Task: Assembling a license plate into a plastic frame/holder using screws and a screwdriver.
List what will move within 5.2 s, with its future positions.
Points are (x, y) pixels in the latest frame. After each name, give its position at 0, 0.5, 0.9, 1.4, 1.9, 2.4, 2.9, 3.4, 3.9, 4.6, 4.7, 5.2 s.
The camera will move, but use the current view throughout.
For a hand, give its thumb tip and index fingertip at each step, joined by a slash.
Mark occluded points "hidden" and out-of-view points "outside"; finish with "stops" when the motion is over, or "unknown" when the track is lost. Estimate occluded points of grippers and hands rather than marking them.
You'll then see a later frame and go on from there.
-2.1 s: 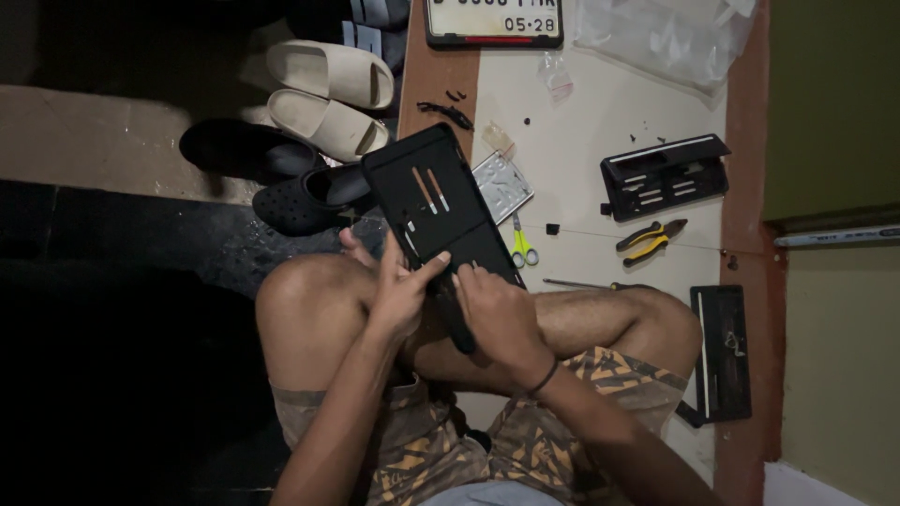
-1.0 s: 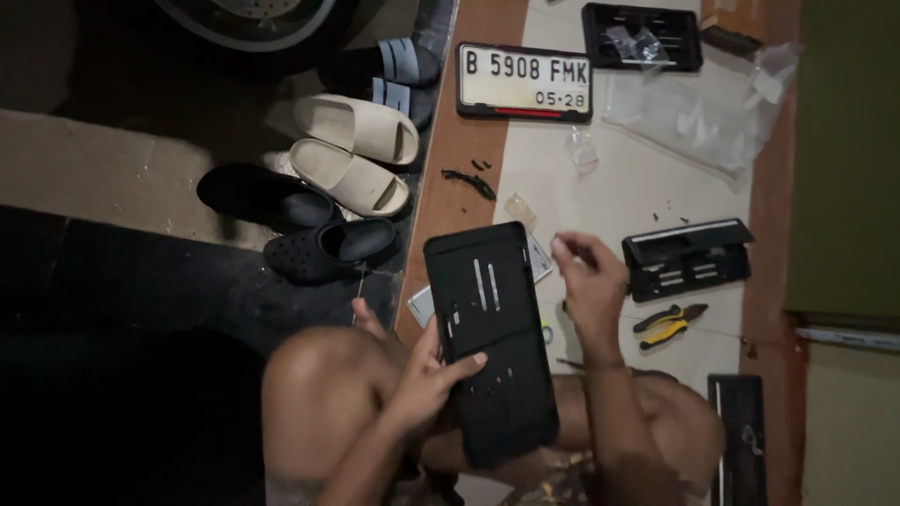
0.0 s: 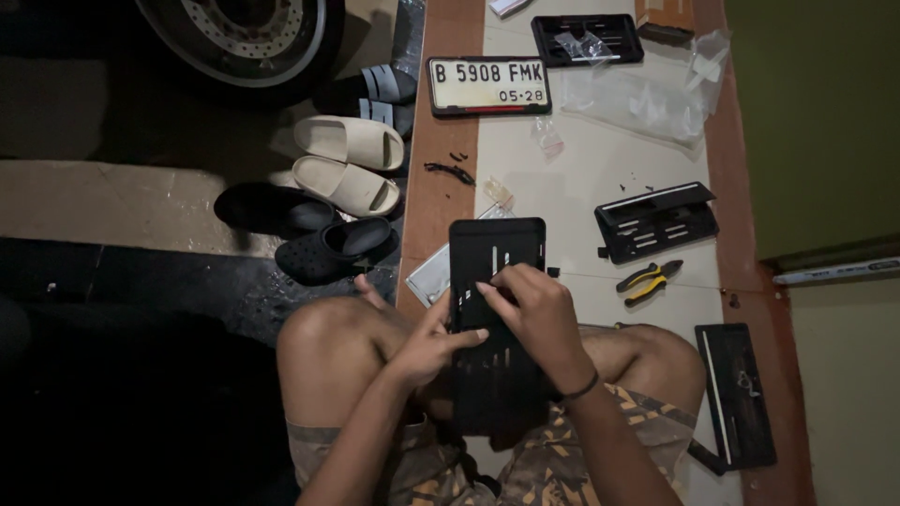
black plastic license plate holder: (499, 326) (498, 324) (494, 321) (496, 319) (492, 316) (492, 316) (495, 317) (491, 313) (493, 314) (488, 312) stops
left hand: (483, 336)/(480, 286) (486, 334)/(484, 288) (483, 332)/(479, 281) (482, 333)/(479, 283) (480, 331)/(473, 278) (480, 333)/(470, 276) (481, 330)/(473, 277) (480, 326)/(472, 272) (480, 329)/(474, 279) (477, 327)/(469, 281) stops
right hand: (484, 290)/(499, 289) (492, 294)/(492, 281) (483, 289)/(493, 278) (478, 287)/(493, 281) (473, 280)/(492, 279) (474, 280)/(492, 277) (478, 274)/(493, 275) (473, 291)/(488, 278) (476, 285)/(479, 269) (468, 278)/(483, 278) (467, 278)/(486, 278) (469, 283)/(488, 290)

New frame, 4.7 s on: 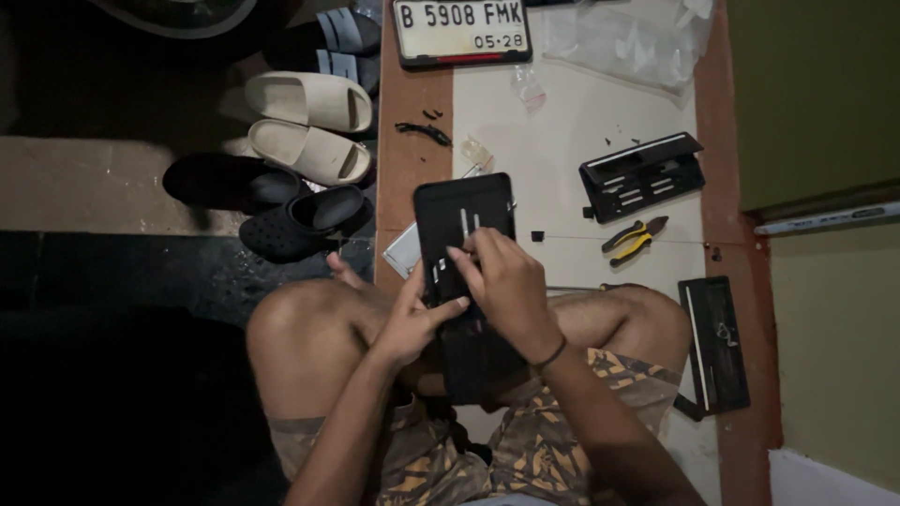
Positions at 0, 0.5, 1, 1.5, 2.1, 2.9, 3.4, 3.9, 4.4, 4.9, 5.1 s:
black plastic license plate holder: (474, 287) (472, 285) (474, 285) (437, 249) (440, 260) (478, 300) (447, 269) (493, 253) (399, 205) (401, 201) (405, 200)
white metal license plate: (409, 246) (409, 246) (409, 246) (409, 246) (409, 246) (409, 246) (409, 246) (409, 246) (460, 246) (429, 264) (434, 266)
left hand: (464, 303)/(449, 246) (463, 301)/(453, 250) (463, 301)/(452, 247) (437, 270)/(409, 229) (429, 268)/(407, 227) (467, 311)/(463, 256) (431, 261)/(416, 225) (409, 253)/(396, 243) (324, 242)/(334, 239) (315, 240)/(331, 235) (316, 242)/(333, 235)
right hand: (454, 252)/(474, 251) (456, 257)/(477, 263) (454, 246)/(466, 252) (452, 302)/(477, 247) (467, 365)/(464, 292) (478, 268)/(487, 262) (503, 345)/(474, 302) (579, 254)/(567, 241) (495, 236)/(497, 226) (446, 243)/(435, 216) (447, 247)/(438, 218)

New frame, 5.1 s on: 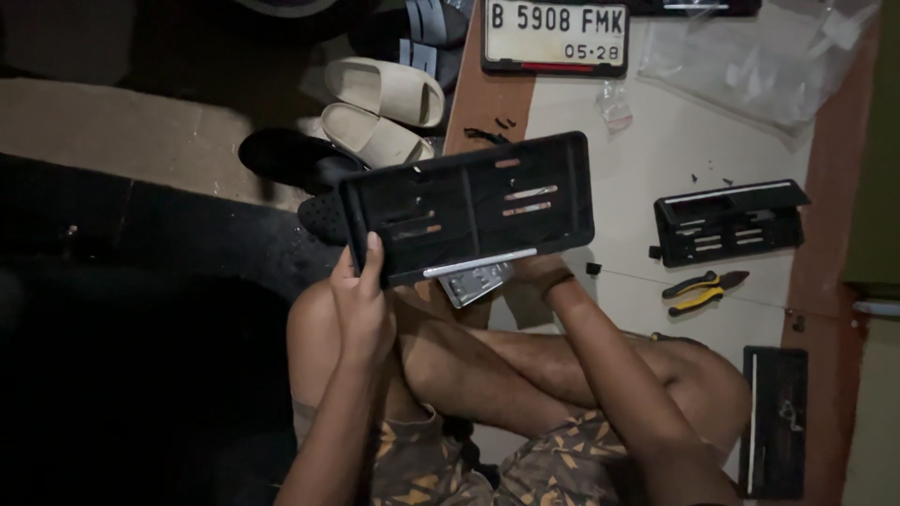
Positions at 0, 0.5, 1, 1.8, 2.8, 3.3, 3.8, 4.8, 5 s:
black plastic license plate holder: (467, 208) (437, 201) (516, 276) (529, 321) (554, 317) (549, 315) (544, 317) (543, 302) (541, 305)
white metal license plate: (482, 275) (604, 330) (625, 344) (622, 336) (570, 363) (565, 344) (555, 331) (552, 319) (553, 321)
left hand: (371, 237)/(389, 232) (352, 241)/(366, 233) (424, 288)/(431, 267) (422, 293)/(461, 293) (421, 291)/(453, 280) (422, 293)/(445, 271) (419, 296)/(438, 276) (428, 291)/(429, 253) (436, 296)/(431, 257)
right hand: (499, 254)/(495, 223) (609, 404)/(573, 288) (658, 326)/(623, 306) (617, 331)/(660, 267) (544, 416)/(562, 303) (535, 391)/(545, 315) (658, 355)/(644, 330) (648, 325)/(653, 298) (646, 320)/(670, 301)

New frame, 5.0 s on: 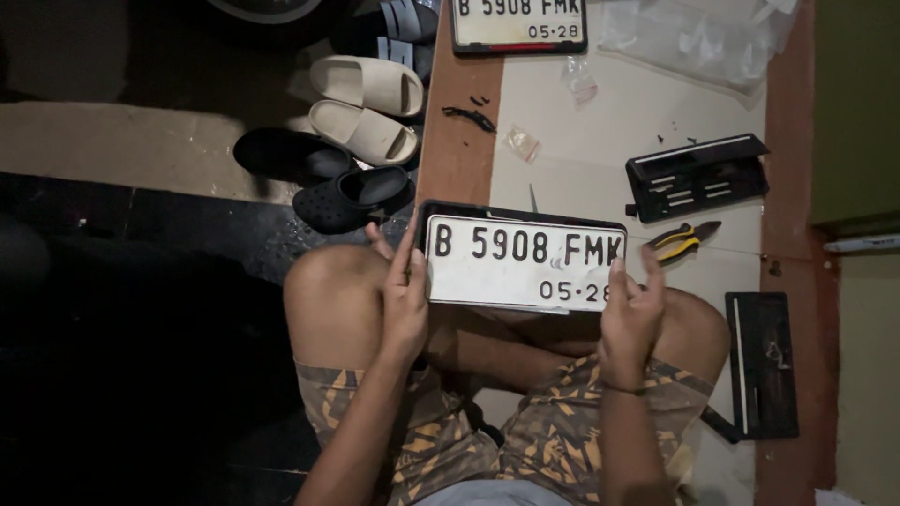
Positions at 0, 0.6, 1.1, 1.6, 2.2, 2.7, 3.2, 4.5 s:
black plastic license plate holder: (519, 257) (535, 256) (541, 253) (534, 257) (530, 264) (503, 252) (512, 276) (526, 270)
white metal license plate: (526, 264) (539, 258) (541, 257) (534, 258) (531, 265) (502, 255) (514, 277) (528, 271)
left hand: (421, 253)/(415, 221) (485, 290)/(434, 217) (496, 293)/(442, 213) (486, 289)/(431, 217) (471, 306)/(444, 247) (436, 262)/(421, 234) (475, 216)/(472, 221) (489, 272)/(470, 236)
right hand: (618, 263)/(641, 246) (609, 282)/(644, 238) (610, 277)/(634, 242) (598, 278)/(618, 250) (597, 302)/(620, 254) (547, 325)/(558, 297) (554, 271)/(539, 257) (559, 276)/(541, 261)

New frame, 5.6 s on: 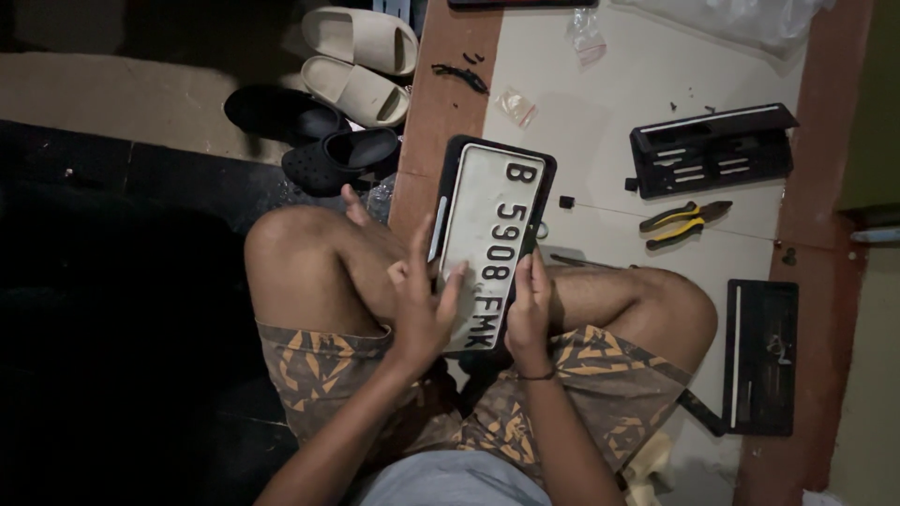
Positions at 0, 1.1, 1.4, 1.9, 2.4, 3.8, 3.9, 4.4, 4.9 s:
white metal license plate: (491, 250) (488, 248) (484, 248) (476, 252) (488, 248) (504, 238) stops
left hand: (462, 269)/(430, 219) (457, 263)/(439, 220) (457, 261)/(437, 220) (452, 257)/(431, 215) (461, 259)/(443, 217) (466, 281)/(448, 250) (465, 280)/(447, 251) (468, 263)/(444, 255) (451, 260)/(444, 266)

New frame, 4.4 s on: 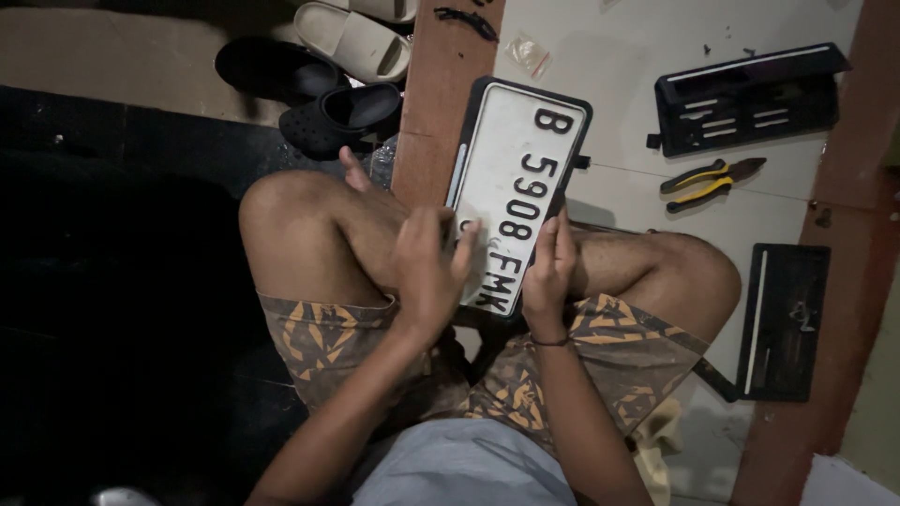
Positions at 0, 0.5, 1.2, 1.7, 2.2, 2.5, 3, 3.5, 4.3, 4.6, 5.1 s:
black plastic license plate holder: (512, 198) (505, 202) (506, 201) (509, 199) (501, 203) (492, 209) (494, 215) (506, 212) (504, 184) (493, 177) (492, 180)
white metal license plate: (515, 200) (508, 203) (508, 201) (511, 199) (504, 204) (495, 210) (497, 217) (509, 213) (506, 186) (498, 178) (497, 183)
left hand: (474, 226)/(449, 218) (457, 223)/(448, 229) (459, 222)/(449, 225) (453, 219)/(423, 198) (461, 211)/(465, 201) (446, 203)/(457, 191) (458, 205)/(464, 190) (480, 228)/(484, 221) (480, 235)/(488, 220) stops
right hand: (554, 221)/(543, 188) (549, 221)/(531, 197) (551, 214)/(538, 189) (555, 216)/(541, 190) (549, 217)/(537, 189) (542, 219)/(535, 191) (540, 222)/(529, 198) (534, 226)/(540, 195) (538, 196)/(538, 165) (528, 188)/(527, 160) (518, 189)/(558, 129)

